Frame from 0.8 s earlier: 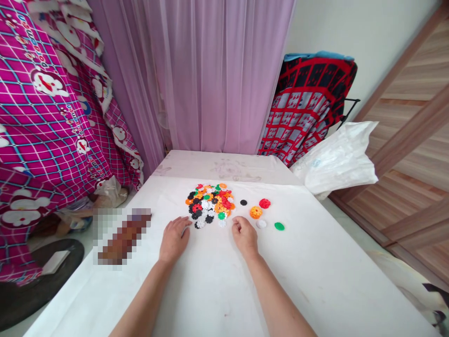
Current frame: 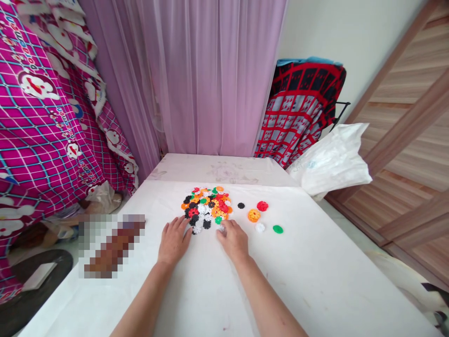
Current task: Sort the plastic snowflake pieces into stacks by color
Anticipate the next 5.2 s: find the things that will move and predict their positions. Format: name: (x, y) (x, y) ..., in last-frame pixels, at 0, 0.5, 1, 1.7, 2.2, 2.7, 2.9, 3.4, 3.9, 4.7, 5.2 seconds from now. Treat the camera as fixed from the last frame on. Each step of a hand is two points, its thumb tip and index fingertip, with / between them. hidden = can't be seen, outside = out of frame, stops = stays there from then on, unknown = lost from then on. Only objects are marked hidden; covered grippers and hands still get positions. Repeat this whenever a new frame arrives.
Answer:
white snowflake piece: (220, 227) (223, 228) (227, 229) (224, 228) (227, 231) (227, 230) (227, 231) (224, 230) (224, 231) (261, 224) (260, 226)
right hand: (220, 231)/(220, 225) (226, 232)/(225, 234) (232, 225)/(231, 230) (226, 232)/(224, 229) (228, 234)/(228, 229) (228, 236)/(230, 229) (228, 235)/(230, 228) (232, 237)/(228, 228) (226, 235)/(225, 222) (264, 224)/(278, 214) (261, 227)/(272, 216)

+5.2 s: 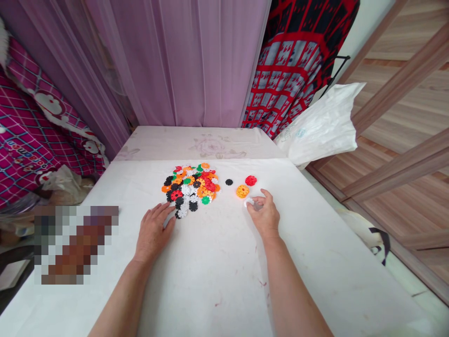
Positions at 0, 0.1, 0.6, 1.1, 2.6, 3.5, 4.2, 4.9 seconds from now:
white snowflake piece: hidden hidden hidden (184, 206) (248, 198) (248, 202) (249, 203) hidden
white snowflake piece: hidden hidden hidden hidden (191, 217) (191, 217) (192, 218) (221, 206)
right hand: (249, 203)/(260, 190) (249, 203)/(260, 190) (228, 208)/(225, 203) (184, 211)/(182, 206) (245, 202)/(253, 192) (251, 203)/(257, 193) (191, 224)/(188, 215) (221, 208)/(226, 198)

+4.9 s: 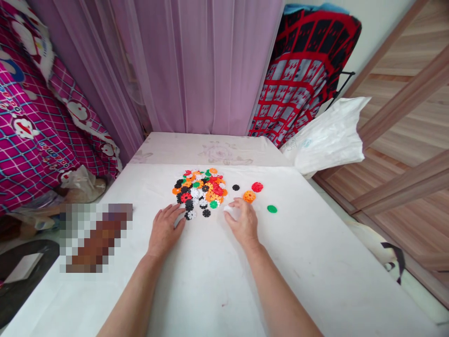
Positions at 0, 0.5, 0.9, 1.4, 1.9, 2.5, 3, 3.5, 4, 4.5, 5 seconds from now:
white snowflake piece: (229, 210) (254, 208) stops
black snowflake piece: (206, 213) (206, 213) (206, 213) (207, 213) (208, 214) (217, 216) (222, 209) (239, 184) (235, 187) stops
right hand: (228, 212)/(233, 202) (256, 207)/(264, 197) (256, 206)/(263, 197) (210, 217)/(207, 214) (208, 217)/(207, 211) (220, 216)/(220, 211) (223, 210)/(225, 199) (239, 187)/(241, 177) (237, 188)/(237, 187) (196, 220)/(194, 214) (200, 218)/(200, 210)

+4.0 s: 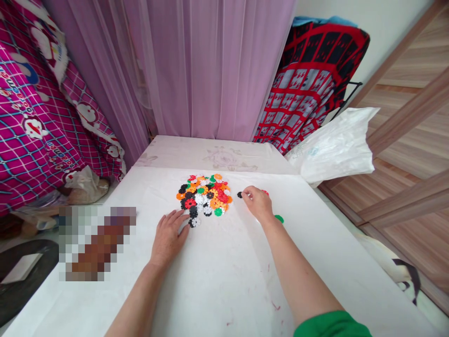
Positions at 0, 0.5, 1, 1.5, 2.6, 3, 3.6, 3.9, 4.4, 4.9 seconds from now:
white snowflake piece: (196, 222) (196, 222) (203, 220) (262, 215) stops
green snowflake piece: (218, 212) (218, 212) (218, 212) (218, 212) (218, 212) (223, 217) (241, 212) (284, 217) (278, 218) (278, 218)
right hand: (242, 195)/(242, 194) (199, 228)/(198, 221) (204, 225)/(204, 217) (265, 217)/(273, 210) (218, 216)/(221, 208) (220, 217)/(220, 211) (242, 215)/(248, 206) (282, 216)/(291, 213) (281, 219)/(287, 212) (288, 224)/(290, 217)

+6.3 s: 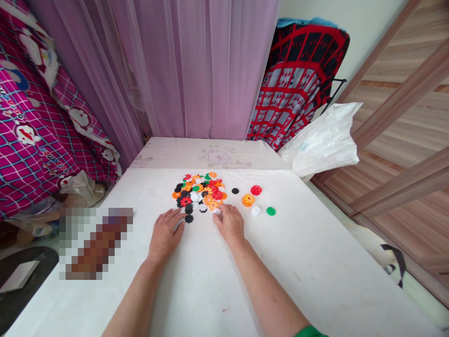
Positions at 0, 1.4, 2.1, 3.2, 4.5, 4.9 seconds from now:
white snowflake piece: (217, 211) hidden hidden (241, 212) hidden hidden
right hand: (218, 214)/(219, 209) (232, 217)/(230, 211) (239, 221)/(236, 214) (245, 225)/(242, 221) (219, 219)/(217, 215) (214, 211)/(214, 206)

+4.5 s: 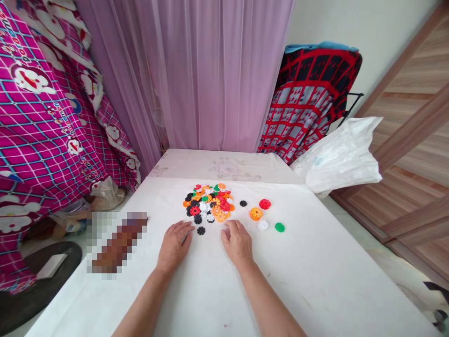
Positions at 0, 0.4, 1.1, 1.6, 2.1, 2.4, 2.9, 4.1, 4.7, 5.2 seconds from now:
orange snowflake piece: (220, 218) (220, 218) (219, 219) (219, 219) (219, 219) (219, 219) (219, 219) (242, 215) stops
right hand: (226, 231)/(224, 226) (222, 222)/(222, 217) (225, 220)/(221, 216) (232, 223)/(229, 218) (232, 218)/(229, 212) (232, 216)/(230, 212) (220, 223)/(222, 219) (233, 226)/(233, 220) (233, 225)/(232, 220) (230, 235)/(226, 238)

